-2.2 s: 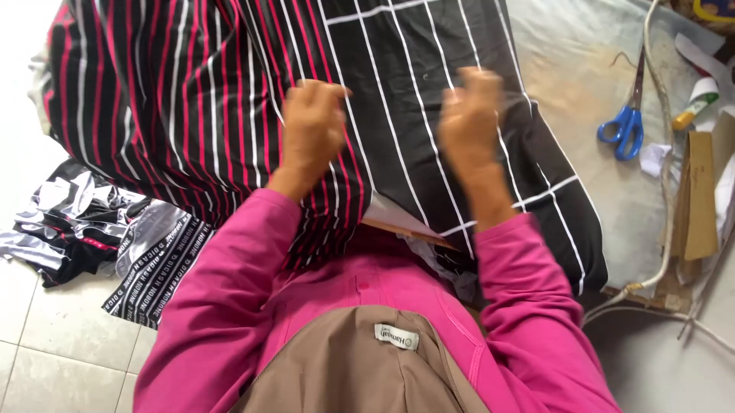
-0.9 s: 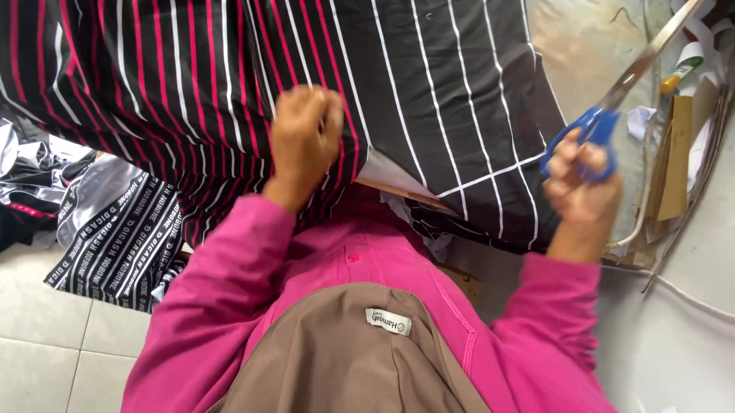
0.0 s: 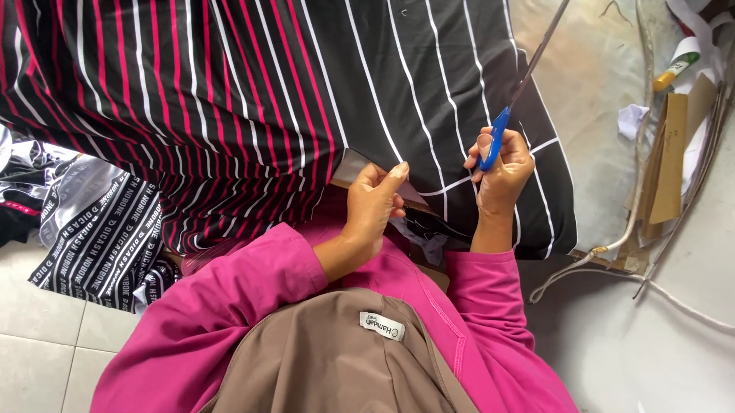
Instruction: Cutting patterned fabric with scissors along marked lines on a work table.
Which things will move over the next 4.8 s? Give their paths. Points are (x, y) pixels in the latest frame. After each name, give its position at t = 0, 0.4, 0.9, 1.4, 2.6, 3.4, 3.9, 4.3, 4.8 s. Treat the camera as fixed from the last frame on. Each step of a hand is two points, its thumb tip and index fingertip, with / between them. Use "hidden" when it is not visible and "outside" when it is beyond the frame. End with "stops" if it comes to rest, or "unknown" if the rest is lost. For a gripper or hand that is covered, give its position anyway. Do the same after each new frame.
blue-handled scissors: (506, 111) (499, 109) (491, 108) (486, 107) (362, 228) (327, 211) (328, 210) (311, 184) (303, 166)
black fabric with red and white stripes: (195, 103) (195, 103) (195, 103) (195, 103) (174, 116) (148, 102) stops
black fabric with white grid lines: (442, 120) (442, 114) (439, 118) (436, 121) (408, 110) stops
left hand: (404, 168)/(400, 174) (406, 171)/(388, 173) (405, 168)/(391, 155) (410, 200)/(404, 209) (348, 207)/(326, 212) (278, 78)/(240, 31) stops
right hand: (481, 131)/(483, 132) (477, 129)/(480, 130) (472, 130)/(477, 131) (479, 122)/(476, 128) (387, 261)/(376, 256) (358, 235)/(350, 246) (350, 234)/(354, 247) (342, 205)/(341, 223) (340, 189)/(337, 209)

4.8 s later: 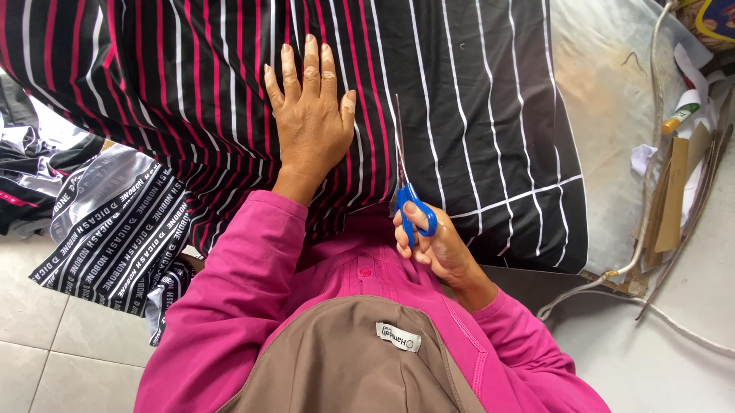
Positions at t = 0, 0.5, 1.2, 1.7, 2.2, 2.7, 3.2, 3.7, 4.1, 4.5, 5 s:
blue-handled scissors: (404, 182) (404, 182) (402, 154) (401, 138) (399, 132) (394, 115) (392, 82) (388, 61) (385, 52) (381, 36) (377, 6)
left hand: (352, 90)/(325, 46) (350, 91)/(325, 47) (350, 91)/(325, 47) (350, 92)/(324, 47) (350, 92)/(324, 47) (349, 92)/(323, 46) (359, 8)/outside outside stops
right hand: (407, 203)/(397, 222) (405, 203)/(400, 223) (403, 173)/(396, 196) (404, 152)/(394, 179) (398, 147)/(394, 172) (390, 132)/(391, 155) (390, 97)/(386, 129) (387, 73)/(382, 107) (383, 65)/(380, 96) (378, 49)/(375, 81) (376, 16)/(371, 57)

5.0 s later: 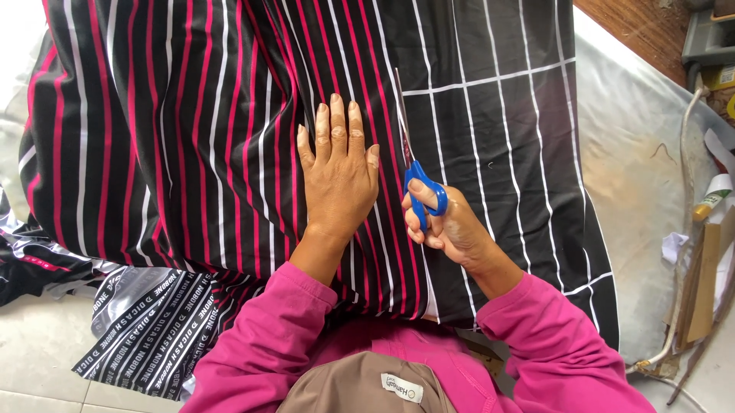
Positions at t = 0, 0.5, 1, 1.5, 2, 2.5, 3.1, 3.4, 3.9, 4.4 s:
blue-handled scissors: (412, 162) (410, 142) (408, 129) (420, 158) (626, 224) (631, 252) (604, 306) (478, 305) (450, 266) (444, 254)
black fabric with red and white stripes: (226, 149) (226, 149) (226, 149) (226, 149) (228, 120) (224, 144) (232, 159) (224, 170) (218, 178) (218, 178)
black fabric with white grid lines: (502, 172) (502, 172) (502, 172) (502, 172) (485, 155) (489, 160) (506, 168) stops
left hand: (374, 144)/(355, 103) (375, 144)/(354, 103) (375, 143)/(354, 102) (375, 145)/(355, 103) (352, 144)/(339, 123) (359, 205)/(355, 187) (344, 129)/(317, 84) (274, 138)/(262, 121) (362, 127)/(345, 89) (348, 118)/(328, 83)
right hand: (412, 176)/(405, 205) (412, 157)/(403, 188) (409, 143)/(401, 174) (419, 173)/(418, 198) (586, 241)/(619, 252) (616, 269)/(627, 274) (612, 336)/(567, 318) (486, 329)/(478, 337) (458, 287)/(449, 300) (450, 275)/(445, 289)

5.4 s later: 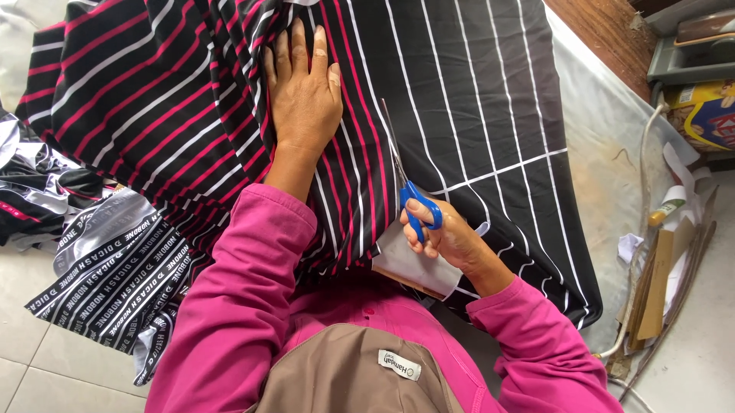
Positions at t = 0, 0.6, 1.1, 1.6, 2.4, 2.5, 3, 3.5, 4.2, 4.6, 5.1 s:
blue-handled scissors: (405, 184) (405, 184) (399, 166) (391, 150) (385, 129) (382, 121) (378, 109) (450, 180) (618, 239) (705, 303) (479, 235)
black fabric with red and white stripes: (207, 120) (207, 120) (207, 120) (207, 120) (207, 120) (207, 120) (207, 120) (207, 120) (228, 123) (253, 142) (236, 128)
black fabric with white grid lines: (482, 165) (482, 165) (482, 165) (482, 165) (482, 165) (482, 165) (482, 165) (482, 165) (506, 178) (526, 189) (526, 189)
right hand: (408, 201)/(402, 221) (406, 205)/(405, 220) (397, 188)/(400, 204) (387, 168)/(392, 188) (381, 145)/(381, 169) (377, 137)/(379, 163) (374, 126)/(377, 150) (437, 187)/(440, 195) (613, 241)/(620, 247) (656, 294)/(672, 307) (480, 258)/(471, 265)

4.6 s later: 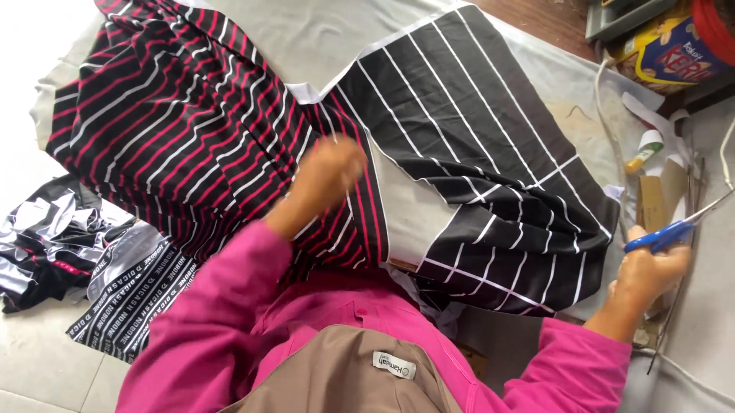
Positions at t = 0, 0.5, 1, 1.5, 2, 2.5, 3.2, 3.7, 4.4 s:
blue-handled scissors: (683, 226) (421, 190) (395, 172) (399, 176) (385, 167) (387, 161) (375, 147) (372, 139) (371, 135)
left hand: (359, 161)/(358, 156) (300, 90)/(293, 94) (353, 122)/(331, 87) (350, 129)/(324, 84) (348, 129)/(323, 84) stops
right hand: (633, 229)/(654, 239) (423, 209)/(423, 221) (398, 182)/(401, 206) (402, 189)/(404, 209) (385, 181)/(387, 202) (388, 176)/(394, 194) (376, 159)/(382, 181) (371, 149)/(379, 171) (372, 146)/(381, 166)

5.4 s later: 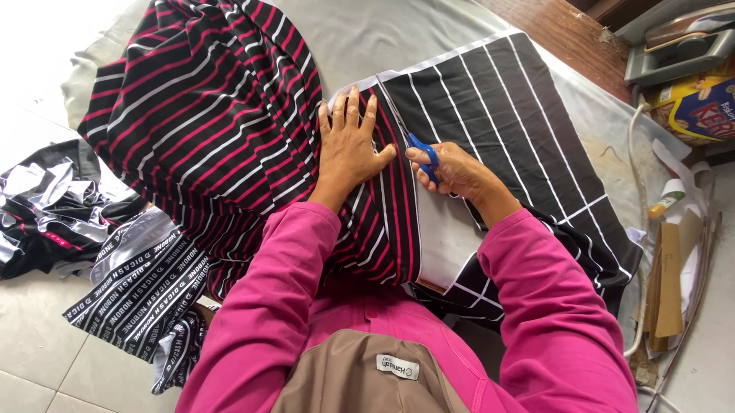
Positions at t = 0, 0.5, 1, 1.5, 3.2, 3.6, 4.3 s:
blue-handled scissors: (411, 138) (407, 132) (520, 208) (540, 213) (537, 220) stops
black fabric with red and white stripes: (243, 143) (243, 143) (243, 152) (272, 180) (116, 369) (179, 276) (167, 264)
left hand: (393, 149)/(374, 96) (393, 149)/(373, 98) (325, 122)/(313, 102) (398, 244)/(385, 182) outside (304, 280)/(296, 224) (93, 283)/(88, 284)
right hand: (405, 150)/(414, 166) (400, 146)/(409, 162) (500, 222)/(500, 234) (522, 220)/(513, 231) (515, 227)/(508, 234) stops

